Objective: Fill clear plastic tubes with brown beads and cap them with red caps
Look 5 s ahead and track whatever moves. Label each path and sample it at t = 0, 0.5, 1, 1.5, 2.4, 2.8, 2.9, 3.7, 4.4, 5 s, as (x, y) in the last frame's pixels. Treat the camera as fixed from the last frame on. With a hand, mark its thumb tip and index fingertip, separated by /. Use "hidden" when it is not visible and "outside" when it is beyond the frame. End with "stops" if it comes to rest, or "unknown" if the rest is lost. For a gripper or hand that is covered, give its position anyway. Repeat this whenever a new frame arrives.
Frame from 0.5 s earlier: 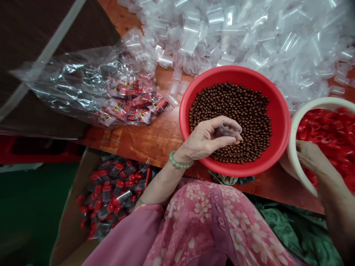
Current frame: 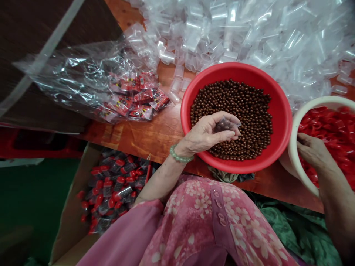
clear plastic tube: (226, 126) (225, 127) (221, 124) (221, 125) (227, 131) (225, 130) (225, 132) (221, 126) (220, 131) (222, 137)
red plastic cap: hidden (319, 129) (235, 126) (237, 129) (244, 117) (234, 125) (233, 126) (225, 119) (225, 116) (226, 128)
left hand: (241, 135)/(239, 124) (242, 135)/(237, 127) (239, 135)/(238, 123) (240, 133)/(236, 125) (242, 142)/(238, 131) (244, 141)/(227, 137) (244, 143)/(230, 138) (242, 133)/(228, 133) (226, 102)/(229, 127) (228, 109)/(229, 132)

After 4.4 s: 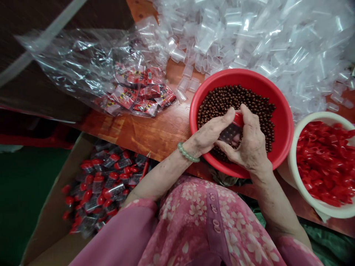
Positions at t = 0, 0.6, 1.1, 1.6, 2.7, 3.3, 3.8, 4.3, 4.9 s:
clear plastic tube: (231, 134) (232, 140) (216, 154) hidden hidden hidden hidden hidden hidden
red plastic cap: (237, 120) (237, 132) (221, 143) hidden hidden hidden hidden hidden hidden
clear plastic tube: (181, 95) (181, 95) (181, 95) (181, 95) hidden (210, 122) (226, 142) (228, 135) (231, 127)
left hand: (243, 106)/(239, 131) (241, 113)/(239, 136) (222, 130)/(228, 144) (103, 171)/(111, 180) (190, 98)/(189, 98) (210, 131)/(209, 113) (222, 146)/(230, 136) (209, 119)/(215, 110) (222, 131)/(223, 108)
right hand: (218, 138)/(239, 105) (223, 146)/(237, 121) (214, 159)/(218, 135) (226, 146)/(223, 137) (226, 145)/(226, 145) (225, 141)/(220, 130) (226, 152)/(223, 146) (231, 133)/(227, 135) (225, 139)/(222, 124)

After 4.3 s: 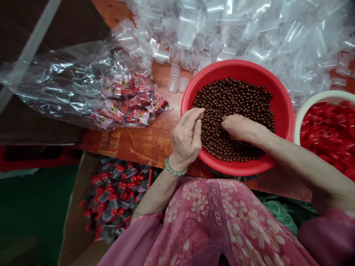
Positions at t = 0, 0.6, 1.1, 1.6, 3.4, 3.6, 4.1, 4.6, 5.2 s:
clear plastic tube: (222, 137) (223, 128) (222, 123) (219, 117) (216, 119) (215, 118) (211, 117) (209, 120) (214, 122)
red plastic cap: hidden hidden hidden hidden (305, 121) (246, 124) (238, 124) (226, 123) (245, 114)
left hand: (200, 122)/(206, 111) (216, 133)/(214, 108) (226, 131)/(227, 112) (227, 127)/(223, 116) (220, 141)/(225, 117) (225, 135)/(223, 115) (228, 125)/(221, 117) (229, 126)/(219, 120) (228, 127)/(225, 122)
right hand: (229, 129)/(225, 132) (220, 141)/(215, 125) (222, 136)/(215, 110) (226, 125)/(226, 116) (309, 130)/(317, 118) (257, 130)/(255, 121) (242, 127)/(244, 118) (215, 142)/(221, 119) (241, 122)/(240, 102)

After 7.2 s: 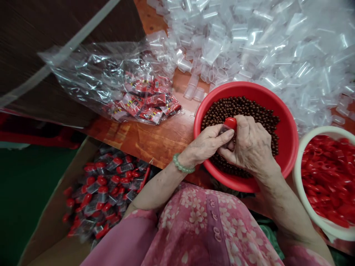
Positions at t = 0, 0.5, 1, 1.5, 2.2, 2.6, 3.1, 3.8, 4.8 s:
clear plastic tube: (226, 132) (225, 135) (153, 155) hidden hidden hidden hidden hidden hidden
red plastic cap: (230, 123) (228, 126) (155, 145) hidden hidden hidden hidden hidden hidden
clear plastic tube: (199, 94) (199, 94) (199, 94) (199, 94) (188, 98) (181, 101) (241, 142) (236, 151) (232, 152)
clear plastic tube: (190, 92) (190, 92) (190, 92) (190, 92) (180, 98) (173, 102) (222, 141) (224, 144) (224, 127)
left hand: (243, 131)/(232, 141) (245, 131)/(231, 141) (161, 152)/(165, 146) (174, 110)/(180, 104) (197, 104)/(200, 102) (188, 109)/(175, 86) (236, 154)/(235, 128) (240, 160)/(238, 133) (231, 132)/(230, 113)
right hand: (221, 141)/(230, 117) (220, 140)/(227, 130) (223, 152)/(225, 126) (223, 146)/(222, 139) (225, 146)/(226, 145) (230, 144)/(227, 136) (240, 150)/(235, 139) (241, 149)/(231, 144) (228, 151)/(226, 152)

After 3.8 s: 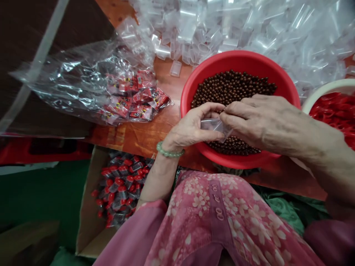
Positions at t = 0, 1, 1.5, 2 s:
clear plastic tube: (224, 130) (221, 132) (220, 133) (241, 124)
clear plastic tube: (210, 125) (208, 107) (204, 105) (216, 114)
left hand: (228, 138)/(226, 111) (215, 111)/(213, 91) (204, 106)/(211, 89) (222, 118)/(227, 111)
right hand: (229, 127)/(219, 125) (225, 133)/(224, 134) (219, 146)/(213, 133) (236, 137)/(229, 119)

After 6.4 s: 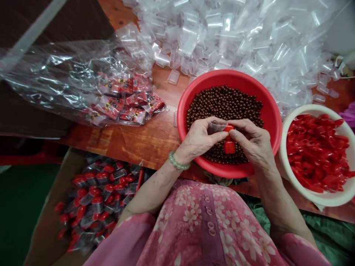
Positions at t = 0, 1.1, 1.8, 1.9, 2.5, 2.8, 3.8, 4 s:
red plastic cap: (229, 130) (229, 133) (236, 135) (241, 134) (229, 130) (239, 126) (232, 125) (231, 125)
red plastic cap: (230, 146) (225, 149) (226, 135) (225, 133) hidden hidden hidden hidden
left hand: (232, 134)/(228, 127) (236, 137)/(224, 138) (235, 131)/(221, 136) (234, 129)/(221, 134) (234, 129)/(223, 129) stops
right hand: (229, 131)/(226, 123) (224, 141)/(227, 129) (230, 138)/(234, 127) (234, 136)/(237, 125) (223, 133)/(227, 128) (238, 121)/(245, 119) (228, 129)/(232, 121) (224, 130)/(228, 118)

